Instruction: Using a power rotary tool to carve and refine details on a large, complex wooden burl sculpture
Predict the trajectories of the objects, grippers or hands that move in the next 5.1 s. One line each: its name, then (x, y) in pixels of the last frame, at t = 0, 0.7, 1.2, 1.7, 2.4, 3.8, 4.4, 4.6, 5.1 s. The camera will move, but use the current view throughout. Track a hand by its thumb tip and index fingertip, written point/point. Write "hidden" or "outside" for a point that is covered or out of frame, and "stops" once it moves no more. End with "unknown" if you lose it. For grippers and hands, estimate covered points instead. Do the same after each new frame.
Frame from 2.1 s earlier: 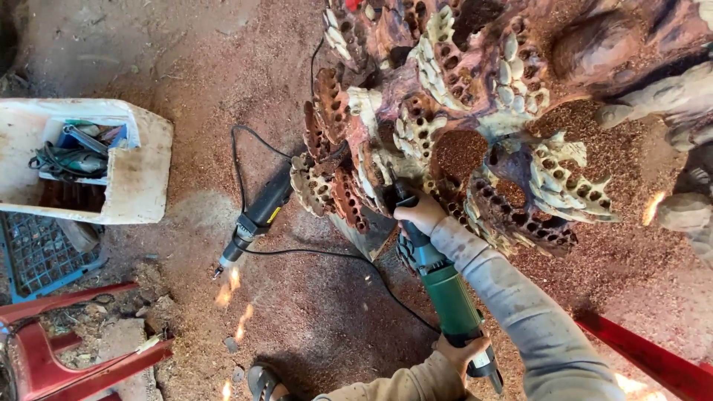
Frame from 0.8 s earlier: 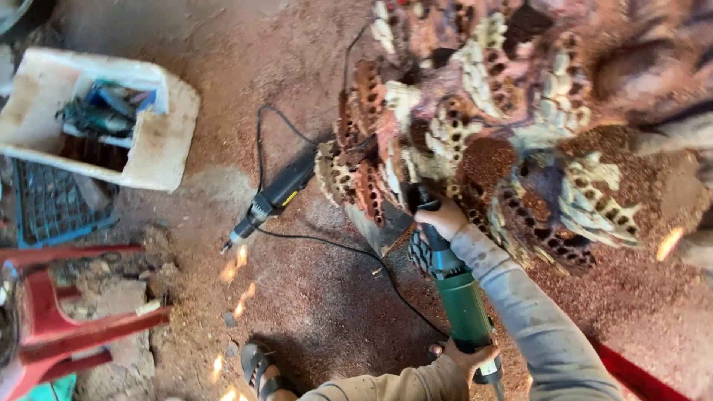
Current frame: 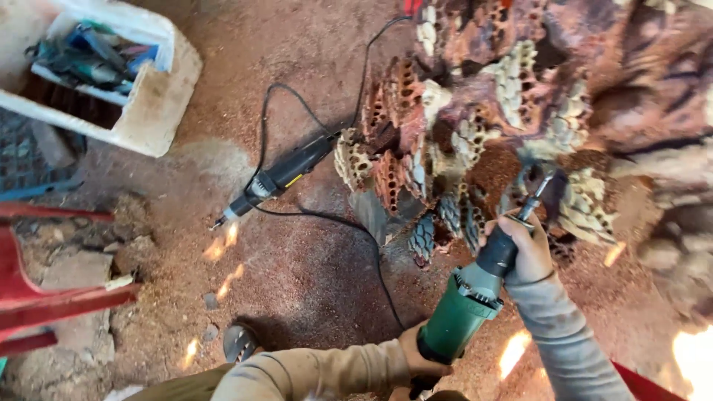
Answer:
green rotary die grinder: (470, 299) (459, 271) (418, 251) (406, 253) (457, 285) outside outside (688, 168) (701, 175)
left hand: (446, 372)/(453, 333) (435, 339)/(439, 320) (424, 319)/(422, 310) (413, 322)/(414, 312) (426, 364)/(429, 327) unknown
right hand: (505, 222)/(510, 215) (491, 184)/(487, 188) (414, 170)/(415, 170) (397, 175)/(397, 172) (488, 215)/(490, 212) outside (617, 250)/(610, 248) (578, 211)/(578, 201) (620, 228)/(617, 217)

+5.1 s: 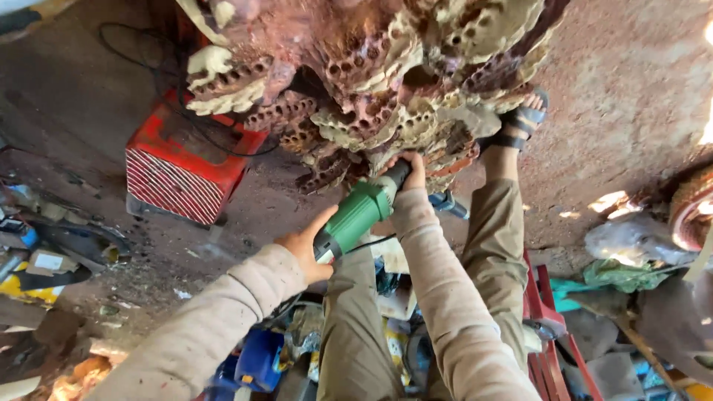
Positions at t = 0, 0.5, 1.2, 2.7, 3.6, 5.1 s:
green rotary die grinder: (362, 209) (366, 200) (369, 201) (393, 246) (410, 247) (427, 250)
left hand: (328, 270)/(334, 208) (336, 258)/(345, 198) (337, 261)/(349, 198) (377, 315)/(363, 253) (414, 316)/(387, 262) (448, 316)/(411, 270)
right hand: (404, 151)/(397, 158) (407, 148)/(404, 153) (407, 150)/(403, 153) (418, 172)/(414, 163) (414, 176)/(411, 176) (414, 181)/(416, 183)

